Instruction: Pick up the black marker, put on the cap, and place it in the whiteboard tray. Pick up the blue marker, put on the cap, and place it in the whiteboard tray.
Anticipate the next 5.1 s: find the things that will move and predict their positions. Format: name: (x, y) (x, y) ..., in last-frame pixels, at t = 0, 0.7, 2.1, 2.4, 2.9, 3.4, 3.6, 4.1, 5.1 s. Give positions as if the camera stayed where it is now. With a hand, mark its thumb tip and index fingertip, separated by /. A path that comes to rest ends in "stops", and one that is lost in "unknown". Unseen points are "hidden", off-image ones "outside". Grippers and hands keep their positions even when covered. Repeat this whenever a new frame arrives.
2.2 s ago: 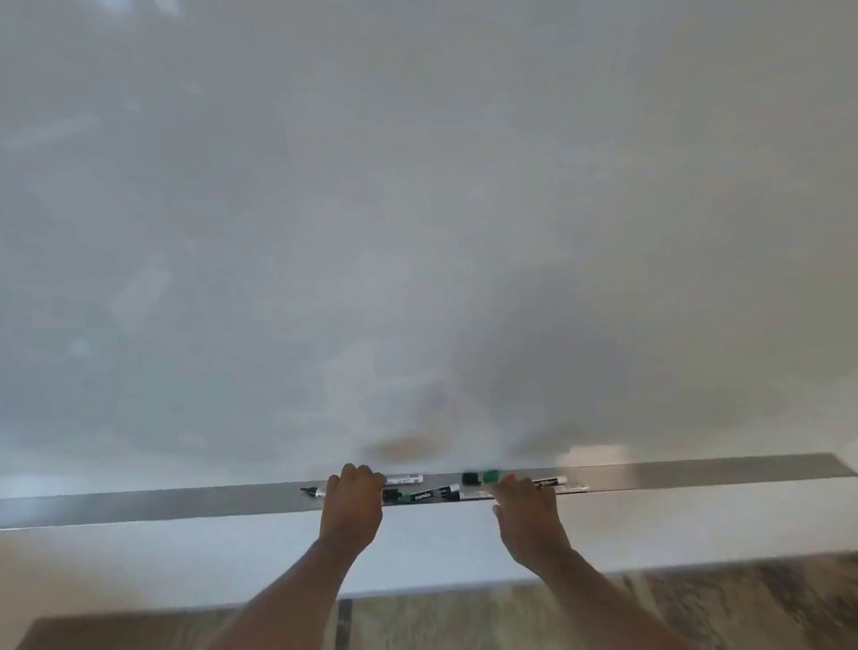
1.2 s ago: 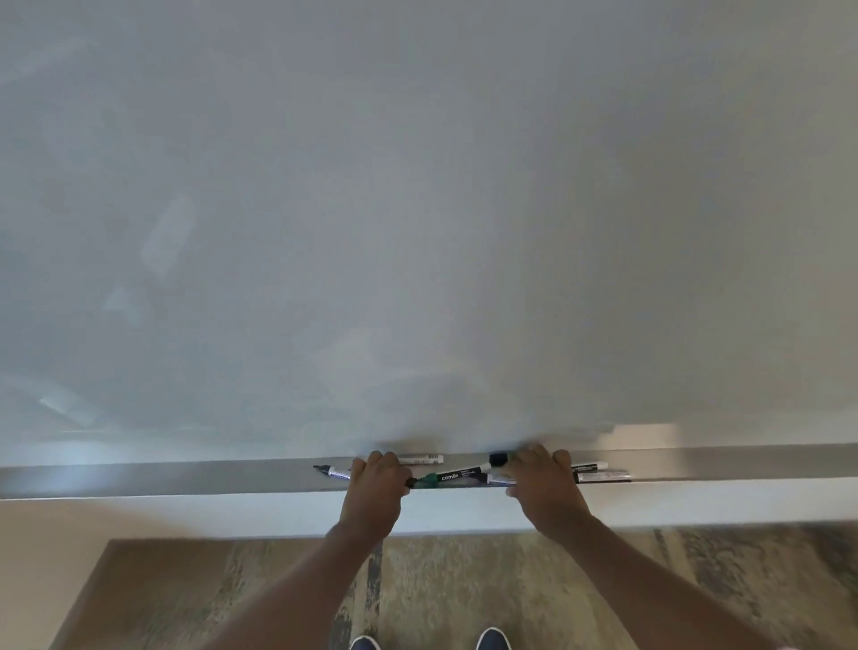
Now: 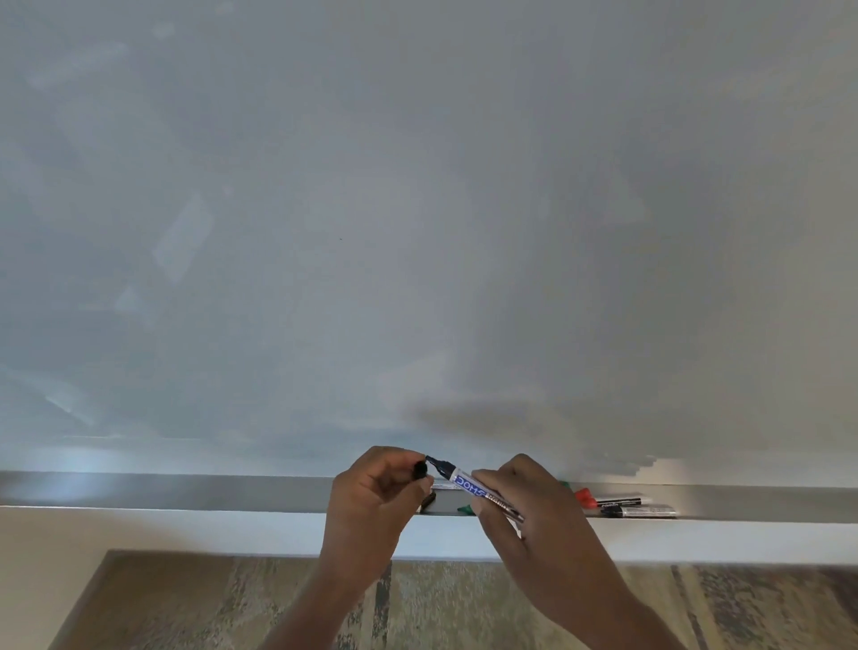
black marker with white barrel: (477, 489) (481, 492) (308, 484) (298, 496) (296, 503) stops
black marker cap: (420, 469) (423, 475) (276, 485) (268, 495) (270, 504) stops
black marker with white barrel: (376, 496) (376, 496) (376, 496) (372, 497) (369, 506) (410, 482) (450, 472) (514, 486) (496, 471)
black marker cap: (428, 501) (428, 501) (428, 501) (428, 501) (428, 501) (428, 501) (428, 501) (431, 488) (440, 449)
left hand: (426, 485)/(424, 462) (422, 486)/(430, 456) (266, 499)/(275, 485) (254, 508)/(269, 496) (254, 512)/(271, 499) (306, 508)/(315, 495) (370, 500)/(379, 499) (427, 499)/(432, 504) (423, 450)/(436, 429)
right hand: (477, 499)/(469, 508) (479, 499)/(464, 496) (405, 484)/(409, 498) (398, 497)/(393, 501) (378, 510)/(387, 501) (414, 492)/(414, 489) (454, 482)/(453, 478) (523, 495)/(518, 493) (502, 479)/(488, 470)

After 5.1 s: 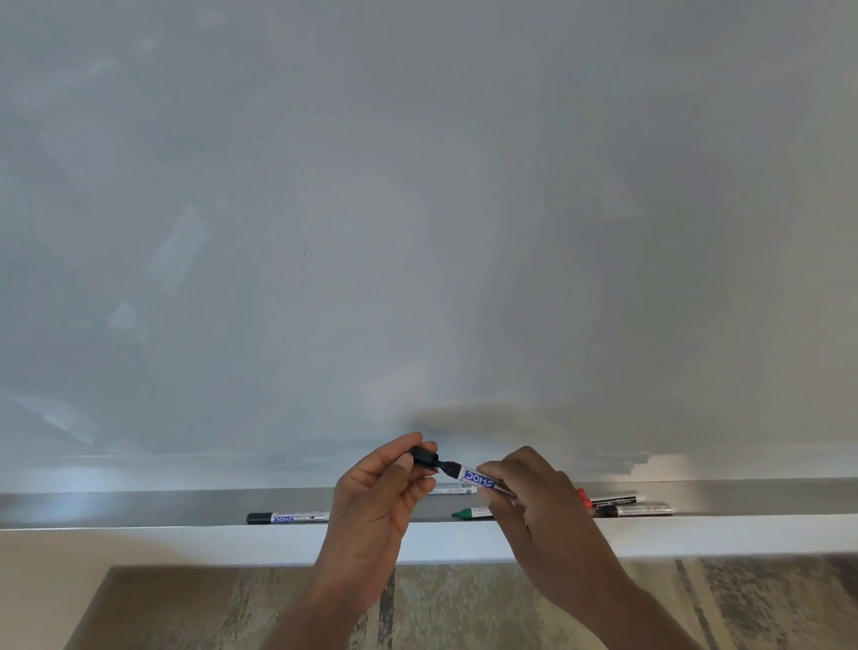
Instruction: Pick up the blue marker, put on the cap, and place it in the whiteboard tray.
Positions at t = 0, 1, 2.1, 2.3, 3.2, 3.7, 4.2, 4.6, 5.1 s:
black marker with white barrel: (480, 478) (438, 477) (280, 501) (281, 505) stops
black marker cap: (424, 457) (411, 469) (263, 502) (265, 506) (257, 507) stops
blue marker: (452, 489) (452, 489) (452, 489) (452, 489) (452, 489) (419, 488) (419, 487) (412, 501) (404, 492)
blue marker cap: (384, 493) (384, 493) (384, 493) (384, 493) (384, 493) (379, 495) (374, 496) (363, 501) (353, 491)
left hand: (406, 459)/(419, 437) (400, 470)/(403, 450) (233, 521)/(254, 515) (228, 525)/(251, 522) (327, 517)/(345, 498) (372, 533)/(385, 523) (376, 501)/(381, 493) (358, 503)/(358, 493) (345, 495)/(349, 490)
right hand: (485, 486)/(472, 478) (450, 475)/(440, 465) (391, 491)/(389, 483) (411, 492)/(405, 482) (469, 528)/(450, 520) (457, 530)/(451, 527) (466, 526)/(458, 509) (462, 527)/(456, 515) (445, 511)/(426, 499)

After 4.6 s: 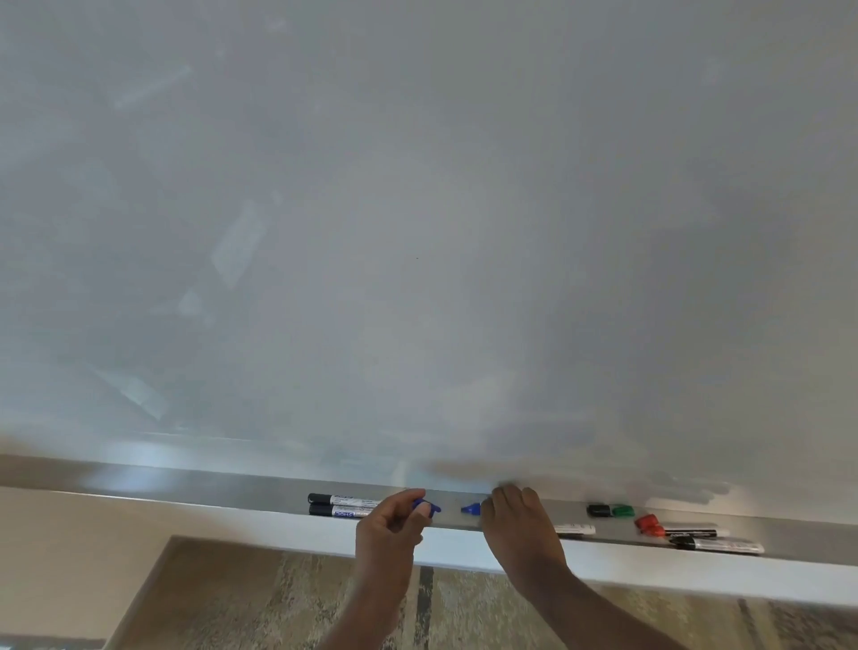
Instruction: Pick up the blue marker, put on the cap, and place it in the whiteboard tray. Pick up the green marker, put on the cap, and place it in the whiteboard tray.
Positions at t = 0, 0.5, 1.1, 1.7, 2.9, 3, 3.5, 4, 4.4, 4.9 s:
blue marker: (476, 509) (472, 499) (508, 495) (522, 502) (428, 518) (428, 519) (430, 521) stops
blue marker cap: (428, 505) (420, 494) (471, 476) (485, 489) (408, 519) stops
green marker: (572, 529) (572, 529) (572, 529) (572, 529) (572, 529) (572, 529) (572, 529) (533, 535) (576, 527) (732, 520)
left hand: (423, 507)/(424, 496) (413, 498)/(417, 493) (455, 476)/(471, 467) (479, 491)/(489, 478) (360, 501)/(368, 477) (358, 504)/(365, 479) (367, 517)/(373, 496) (414, 511)/(422, 487) (492, 508)/(496, 483) (618, 517)/(616, 517)
right hand: (524, 541)/(519, 528) (510, 524)/(491, 509) (517, 510)/(503, 496) (531, 521)/(516, 498) (459, 529)/(439, 526) (460, 533)/(439, 526) (455, 534)/(445, 519) (547, 546)/(546, 527) (598, 550)/(582, 536) (724, 544)/(710, 523)

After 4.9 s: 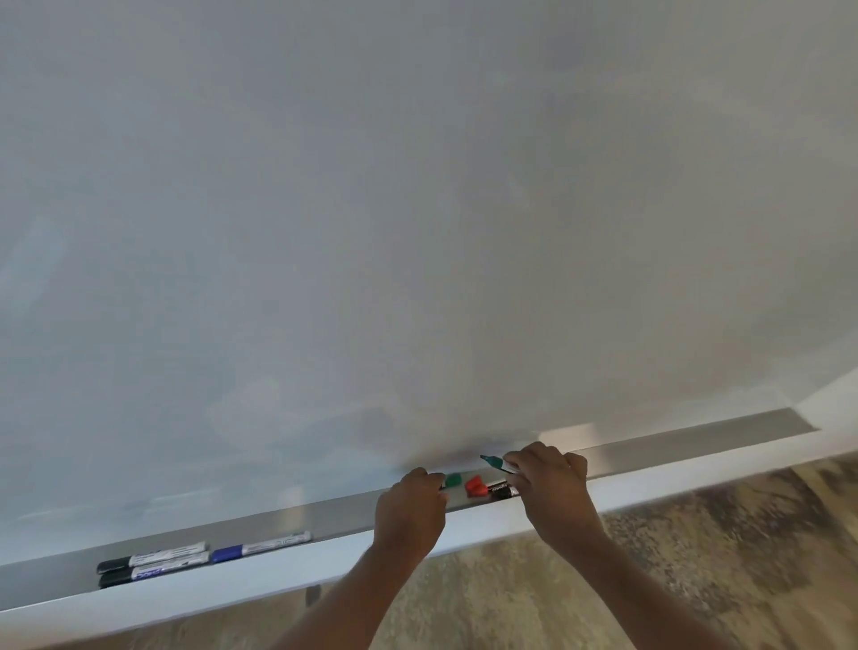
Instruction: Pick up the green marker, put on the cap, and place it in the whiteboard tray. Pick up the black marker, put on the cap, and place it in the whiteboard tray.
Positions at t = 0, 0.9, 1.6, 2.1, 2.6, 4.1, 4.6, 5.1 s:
green marker: (507, 466) (513, 470) (430, 490) (375, 500) (278, 498) (278, 530) stops
green marker cap: (452, 480) (448, 474) (391, 491) (353, 500) (253, 501) (232, 540) stops
left hand: (438, 488)/(440, 488) (452, 484)/(462, 476) (383, 496)/(391, 479) (329, 508)/(337, 491) (225, 510)/(234, 495) (232, 527)/(244, 512) (380, 498)/(389, 481) (427, 505)/(440, 487)
right hand: (520, 487)/(507, 472) (522, 483)/(510, 466) (443, 510)/(426, 490) (390, 520)/(367, 501) (299, 503)/(285, 493) (369, 534)/(347, 518) (524, 499)/(511, 483) (538, 501)/(528, 487)

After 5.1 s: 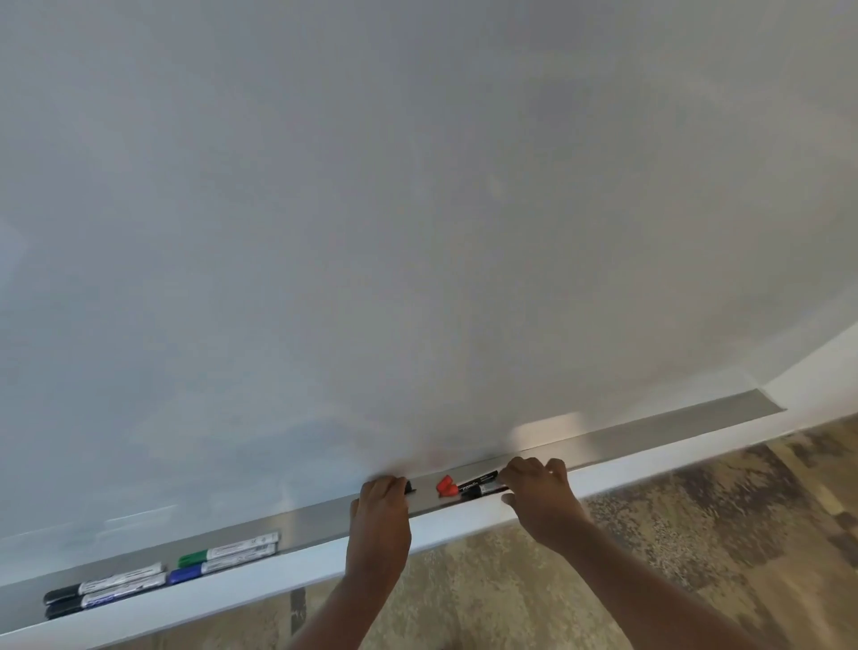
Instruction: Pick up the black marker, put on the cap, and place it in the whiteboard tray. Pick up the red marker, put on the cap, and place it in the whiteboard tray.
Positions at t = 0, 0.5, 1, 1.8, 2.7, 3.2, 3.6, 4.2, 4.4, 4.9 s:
black marker with white barrel: (488, 489) (488, 487) (427, 482) (306, 536) (304, 518) (311, 538) (315, 537) (336, 530) stops
black marker cap: (408, 488) (413, 492) (372, 489) (286, 529) (283, 520) (292, 543) stops
red marker: (477, 481) (477, 481) (477, 481) (477, 481) (477, 481) (477, 481) (477, 481) (473, 490) (478, 494) (514, 479)
left hand: (396, 509)/(409, 490) (404, 499)/(415, 490) (370, 497)/(383, 476) (277, 547)/(273, 518) (242, 530)/(238, 509) (202, 548)/(206, 537) (205, 553)/(210, 545) (305, 521)/(315, 515) (358, 506)/(368, 500) (425, 492)/(442, 479)
right hand: (509, 499)/(500, 484) (521, 500)/(502, 489) (448, 494)/(433, 480) (355, 535)/(331, 517) (333, 513)/(317, 509) (350, 546)/(329, 545) (354, 534)/(329, 531) (485, 496)/(479, 480) (498, 503)/(484, 484) (527, 492)/(521, 481)

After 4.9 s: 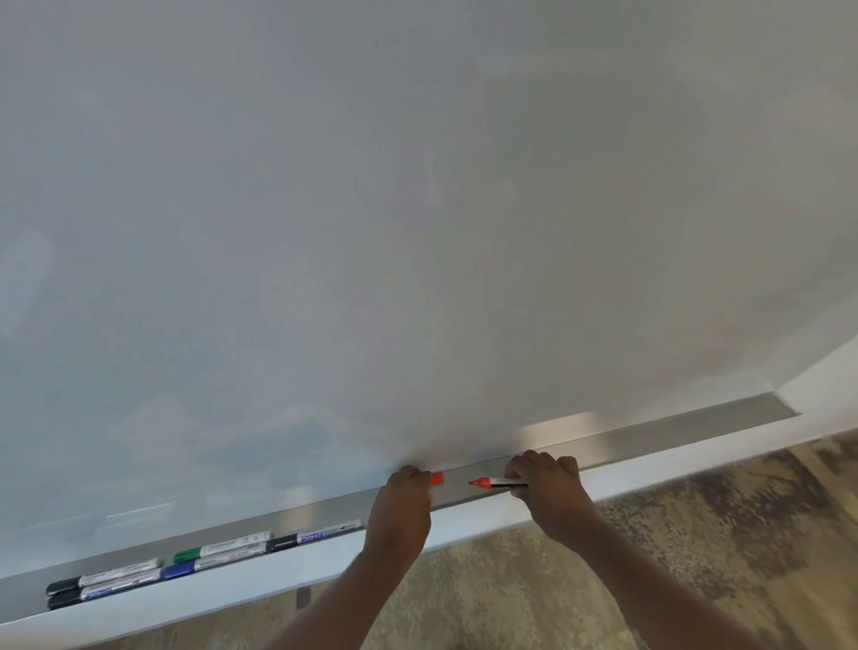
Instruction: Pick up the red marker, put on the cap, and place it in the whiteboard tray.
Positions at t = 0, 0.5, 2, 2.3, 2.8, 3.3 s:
red marker: (505, 482) (520, 481) (336, 507) (322, 512) (316, 504) (302, 508)
red marker cap: (436, 478) (451, 487) (306, 506) (292, 513) (290, 503) (283, 511)
left hand: (414, 495)/(433, 481) (438, 491)/(448, 489) (293, 511)/(299, 495) (278, 516)/(283, 502) (277, 507)/(287, 494) (244, 535)/(272, 494)
right hand: (519, 496)/(513, 485) (529, 494)/(526, 484) (367, 509)/(352, 498) (352, 512)/(337, 502) (342, 502)/(327, 500) (326, 507)/(311, 504)

